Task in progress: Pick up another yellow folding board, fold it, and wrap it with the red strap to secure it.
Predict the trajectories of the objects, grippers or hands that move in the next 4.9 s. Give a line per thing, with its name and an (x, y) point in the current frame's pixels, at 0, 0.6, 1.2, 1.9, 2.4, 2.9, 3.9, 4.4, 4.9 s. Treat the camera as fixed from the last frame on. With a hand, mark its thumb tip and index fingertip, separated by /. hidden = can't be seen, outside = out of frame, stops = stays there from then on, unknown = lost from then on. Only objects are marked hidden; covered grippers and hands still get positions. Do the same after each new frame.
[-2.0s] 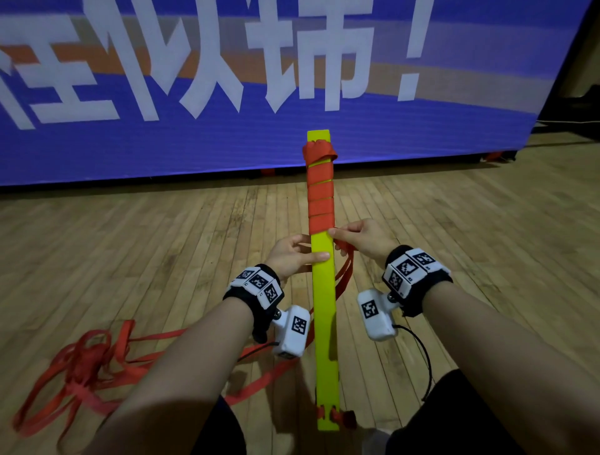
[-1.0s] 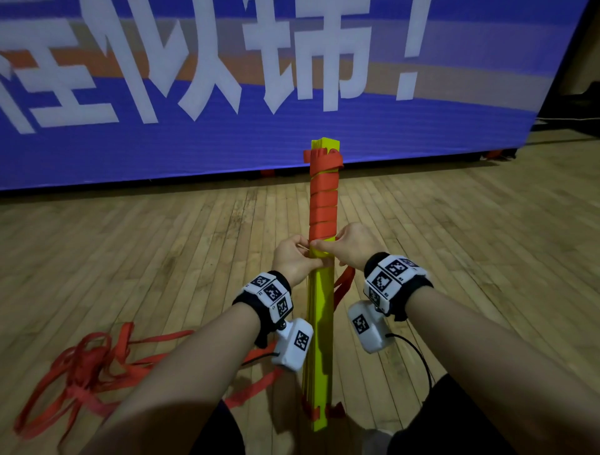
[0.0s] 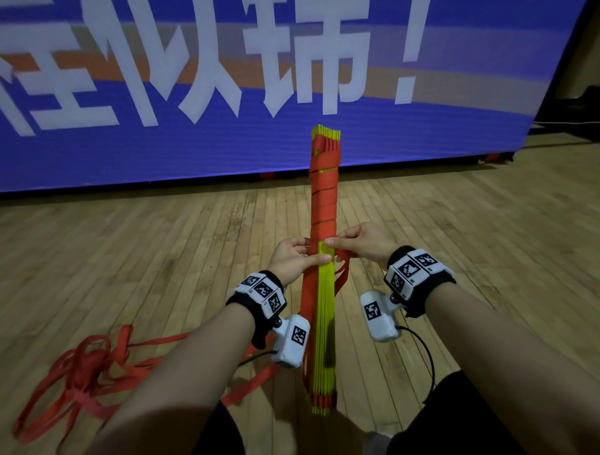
left hand: (330, 256)/(319, 244) (330, 258)/(322, 244) (328, 263)/(322, 246) (330, 261)/(322, 242) (331, 258)/(334, 247) (330, 262)/(339, 258) (333, 263)/(327, 252) (334, 260)/(325, 247) (327, 265)/(321, 248)
right hand: (324, 241)/(328, 247) (326, 235)/(338, 249) (331, 242)/(339, 252) (316, 239)/(332, 253) (328, 235)/(344, 248) (327, 238)/(338, 248) (326, 247)/(341, 256) stops

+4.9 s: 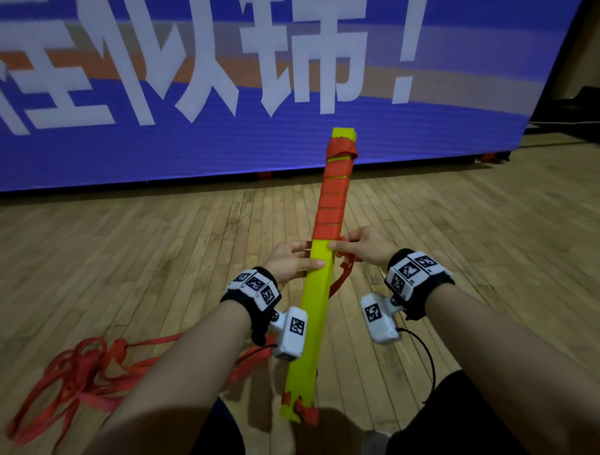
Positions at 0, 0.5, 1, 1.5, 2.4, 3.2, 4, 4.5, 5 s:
yellow folding board: (320, 273) (320, 271) (327, 270) (304, 276) (271, 276) (272, 274) (282, 272) (283, 275) (280, 269)
long red strap: (347, 261) (343, 266) (346, 265) (323, 264) (294, 276) (299, 269) (306, 269) (303, 263) (305, 263)
left hand: (324, 264)/(319, 247) (330, 264)/(315, 246) (327, 271)/(328, 251) (309, 273)/(310, 262) (281, 272)/(263, 259) (278, 273)/(272, 255) (276, 279)/(280, 255) (285, 273)/(287, 254) (285, 274)/(281, 252)
right hand: (328, 244)/(335, 254) (316, 246)/(329, 256) (318, 248)/(327, 252) (300, 253)/(304, 255) (264, 261)/(277, 268) (277, 259)/(282, 264) (278, 255)/(285, 262) (285, 251)/(286, 257) (283, 253)/(288, 260)

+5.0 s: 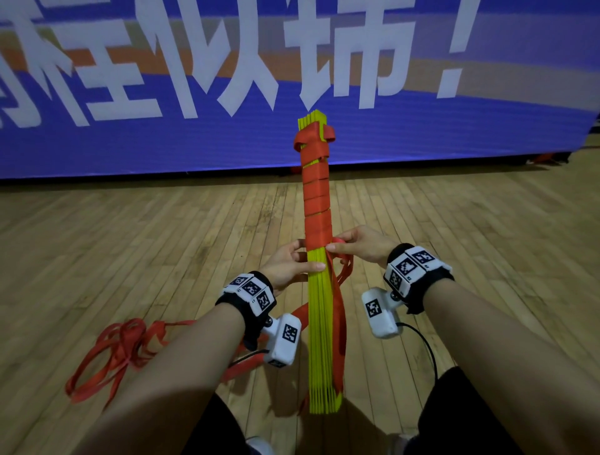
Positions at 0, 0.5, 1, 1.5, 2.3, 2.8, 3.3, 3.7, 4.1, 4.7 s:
yellow folding board: (320, 263) (317, 258) (314, 259) (322, 260) (312, 254) (302, 253) (307, 258) (306, 257) stops
long red strap: (345, 259) (345, 256) (343, 264) (347, 257) (334, 250) (339, 246) (335, 258) stops
left hand: (325, 269)/(321, 246) (326, 263)/(313, 243) (329, 262)/(311, 244) (321, 265)/(317, 242) (316, 261)/(308, 238) (305, 255)/(293, 236) stops
right hand: (324, 247)/(327, 255) (328, 244)/(332, 258) (311, 249)/(326, 262) (323, 245)/(333, 256) (328, 236)/(332, 251) (327, 234)/(337, 248) (324, 250)/(319, 264) (330, 248)/(323, 259) (328, 243)/(320, 261) (326, 253)/(319, 261)

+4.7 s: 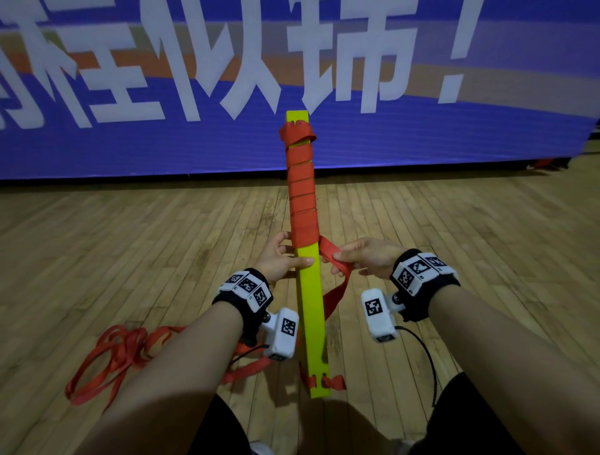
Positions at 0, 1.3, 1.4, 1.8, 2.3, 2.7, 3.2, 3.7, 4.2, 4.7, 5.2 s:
yellow folding board: (307, 258) (324, 256) (325, 255) (323, 258) (320, 262) (322, 266) (315, 263) (321, 268) stops
long red strap: (337, 257) (344, 259) (346, 259) (346, 259) (344, 263) (347, 265) (341, 265) (344, 269) (342, 268) (342, 270) (345, 272)
left hand: (312, 261)/(300, 239) (324, 262)/(322, 248) (325, 260)/(322, 247) (327, 258)/(316, 248) (325, 254)/(318, 244) (320, 250)/(320, 247) (318, 245)/(302, 235) (325, 260)/(314, 245) (324, 247)/(314, 240) (321, 248)/(313, 234) (322, 255)/(322, 241)

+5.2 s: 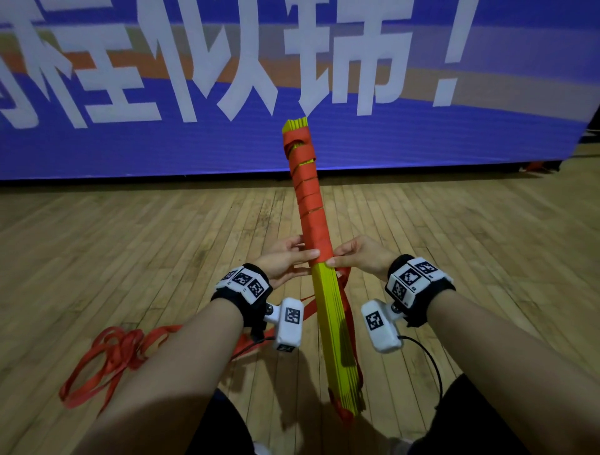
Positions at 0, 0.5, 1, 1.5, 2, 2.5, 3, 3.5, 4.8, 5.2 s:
long red strap: (342, 271) (343, 275) (337, 275) (340, 277) (343, 278) (342, 280) (343, 280) (347, 274) (350, 261) (348, 258)
left hand: (319, 254)/(319, 242) (322, 254)/(313, 241) (312, 259)/(305, 238) (321, 253)/(306, 242) (318, 261)/(313, 241) (320, 259)/(314, 242) (325, 254)/(311, 243) (323, 262)/(315, 243) (324, 263)/(320, 243) (323, 260)/(324, 247)
right hand: (325, 264)/(326, 265) (321, 267)/(327, 269) (319, 265)/(325, 266) (315, 271)/(326, 270) (322, 273)/(328, 267) (322, 271)/(330, 274) (321, 269)/(333, 273) (330, 263)/(332, 267) (334, 273)/(346, 270) (332, 269)/(343, 268)

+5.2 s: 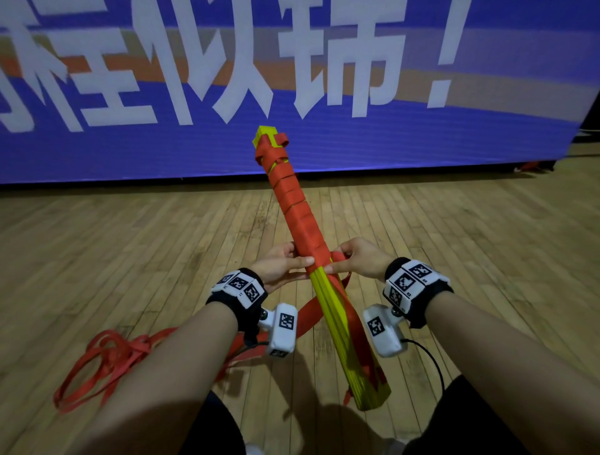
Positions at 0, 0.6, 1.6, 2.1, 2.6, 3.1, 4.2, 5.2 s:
yellow folding board: (319, 265) (315, 259) (314, 258) (318, 258) (311, 256) (308, 255) (316, 259) (319, 259)
long red strap: (338, 259) (340, 265) (341, 286) (343, 279) (338, 269) (338, 269) (343, 269) (347, 277)
left hand: (314, 262)/(316, 249) (318, 258)/(310, 242) (322, 257)/(306, 238) (320, 261)/(312, 242) (315, 256)/(302, 238) (320, 257)/(296, 232) (323, 266)/(307, 239) (322, 269)/(314, 240)
right hand: (323, 270)/(334, 269) (339, 261)/(336, 271) (312, 269)/(328, 271) (325, 272)/(334, 273) (334, 261)/(333, 271) (331, 266)/(323, 266) (333, 263)/(336, 268) (328, 269)/(333, 271)

